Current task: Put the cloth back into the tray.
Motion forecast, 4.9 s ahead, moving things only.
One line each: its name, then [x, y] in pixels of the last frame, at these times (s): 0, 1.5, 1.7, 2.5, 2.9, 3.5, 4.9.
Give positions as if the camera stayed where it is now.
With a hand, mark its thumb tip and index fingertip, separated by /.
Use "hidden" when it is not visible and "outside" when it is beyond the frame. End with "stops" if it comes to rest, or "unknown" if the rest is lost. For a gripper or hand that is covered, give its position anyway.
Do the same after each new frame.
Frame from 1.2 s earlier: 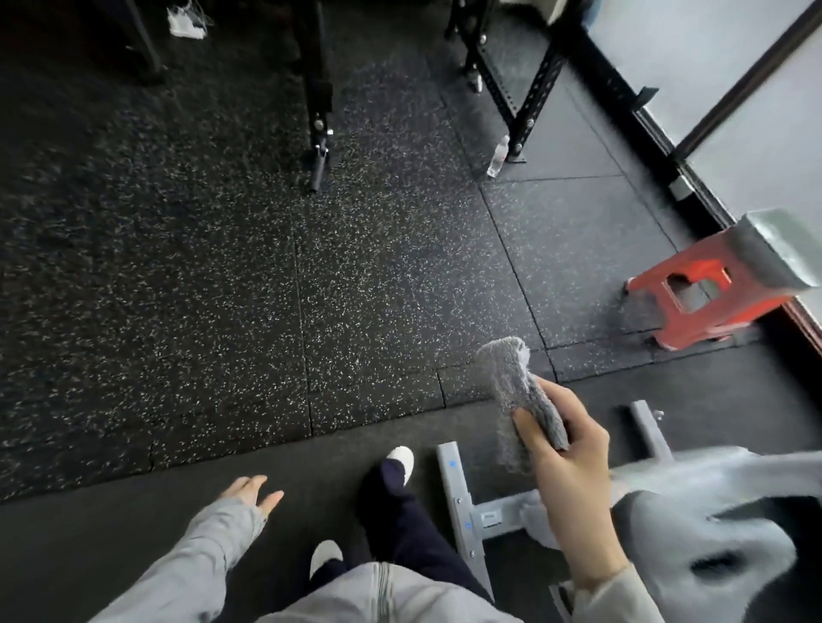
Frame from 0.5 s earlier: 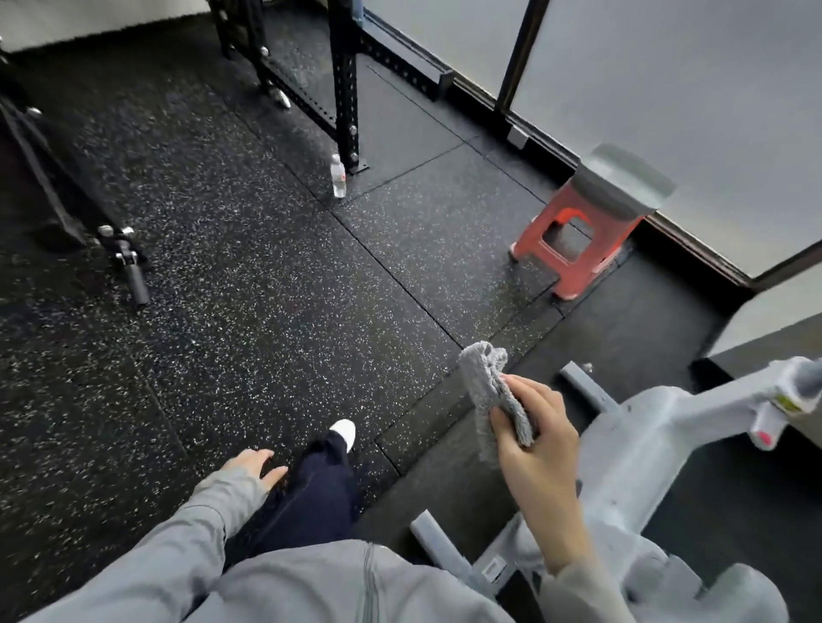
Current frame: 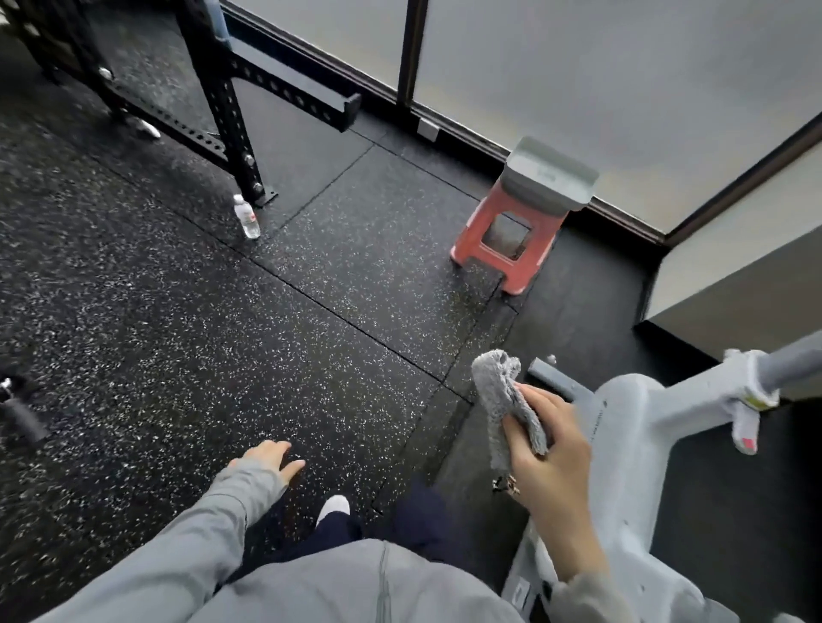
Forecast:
gray cloth: [505, 403] [589, 97] [603, 92] [668, 43] [653, 20] [640, 31] [559, 158]
left hand: [300, 457]/[285, 441] [461, 169]/[448, 165] [469, 161]/[455, 158] [577, 86]/[563, 88] [657, 1]/[660, 13] [636, 22]/[643, 21] [548, 154]/[547, 150]
right hand: [507, 419]/[505, 389] [587, 108]/[594, 84] [601, 100]/[607, 82] [665, 50]/[671, 34] [643, 34]/[655, 17] [639, 24]/[653, 26] [571, 157]/[574, 152]

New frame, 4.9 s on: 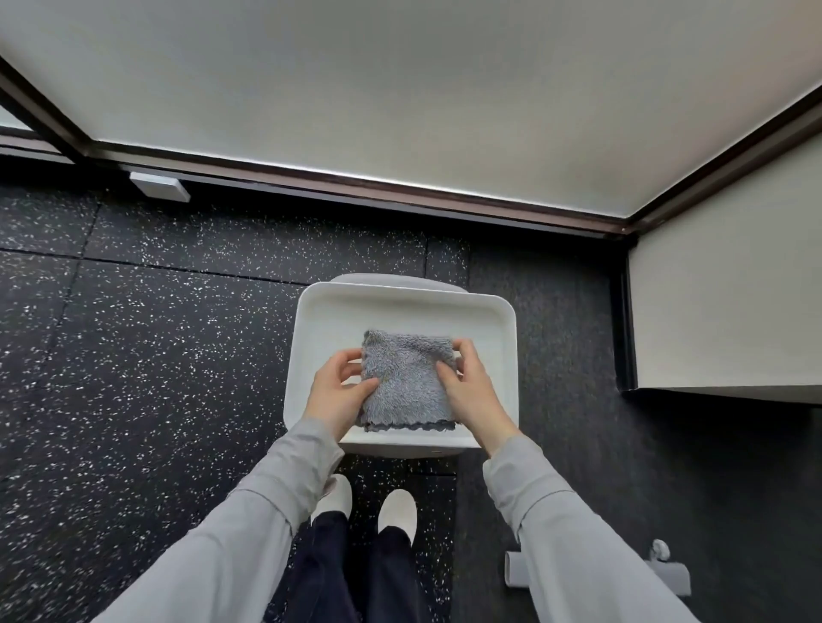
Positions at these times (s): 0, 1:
left hand: [375, 382]/[369, 356] [388, 393]/[375, 335]
right hand: [437, 359]/[439, 351] [409, 387]/[427, 337]

